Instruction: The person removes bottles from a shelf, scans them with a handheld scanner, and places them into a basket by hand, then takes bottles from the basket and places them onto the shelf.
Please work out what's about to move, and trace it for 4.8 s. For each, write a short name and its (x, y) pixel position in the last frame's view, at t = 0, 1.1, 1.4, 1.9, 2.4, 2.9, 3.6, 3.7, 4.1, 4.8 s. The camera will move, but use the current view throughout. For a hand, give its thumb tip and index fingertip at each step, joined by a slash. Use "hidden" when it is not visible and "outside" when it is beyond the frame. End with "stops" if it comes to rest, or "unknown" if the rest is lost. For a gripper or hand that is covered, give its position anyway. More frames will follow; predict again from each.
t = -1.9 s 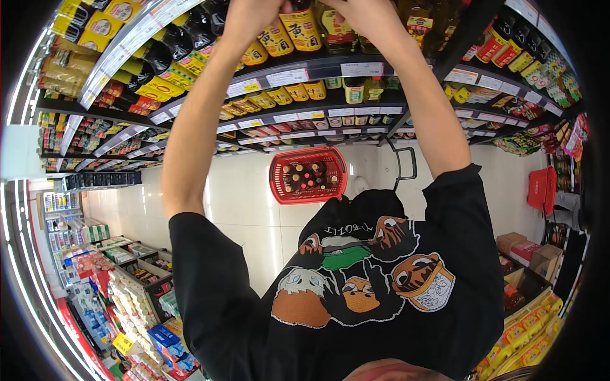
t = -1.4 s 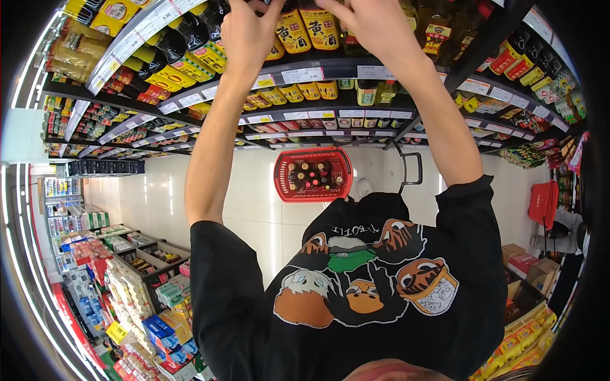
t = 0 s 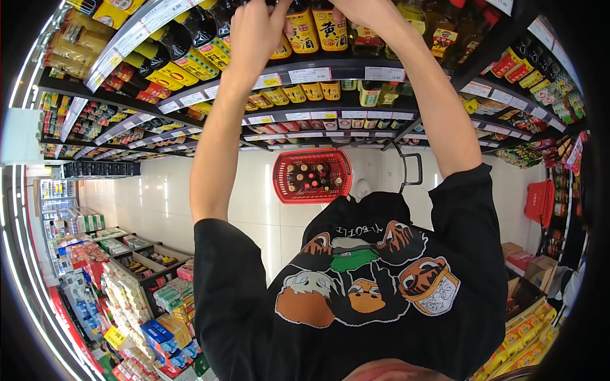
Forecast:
clear rice vinegar bottle with green checked label: (336, 181) (336, 181) (336, 181) (336, 181) (335, 181) (334, 181) (336, 182) (335, 181) (334, 181) (389, 228)
left hand: (292, 0)/outside (273, 34)/(224, 9) (293, 149)/(296, 157) (330, 214)/(331, 219) (328, 190)/(333, 191) (325, 197)/(331, 200) (317, 172)/(324, 172) (315, 173)/(322, 172) (306, 180)/(312, 172) (365, 247)/(378, 233)
right hand: outside outside (342, 118)/(339, 105) (340, 191)/(339, 187) (335, 184)/(339, 181) (338, 184)/(342, 181) (348, 191)/(345, 178) (349, 192)/(346, 178) (358, 176)/(354, 178) (419, 192)/(421, 206)

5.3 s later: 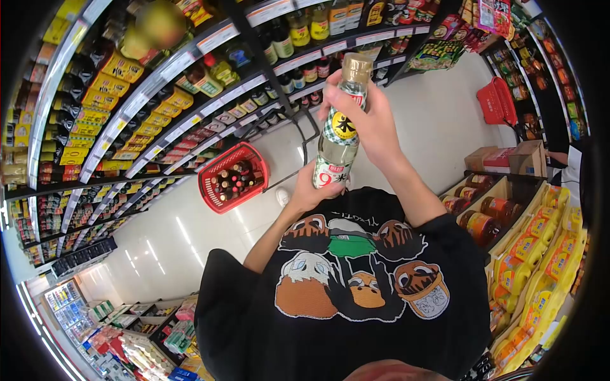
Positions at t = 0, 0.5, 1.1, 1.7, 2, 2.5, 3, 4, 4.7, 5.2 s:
clear rice vinegar bottle with green checked label: (339, 138) (425, 67) outside outside outside outside outside outside outside outside
left hand: (340, 186)/(340, 167) (425, 112)/(410, 95) (407, 1)/(432, 16) outside outside outside outside outside stops
right hand: (328, 91)/(328, 85) (432, 25)/(423, 22) outside outside outside outside outside outside outside outside

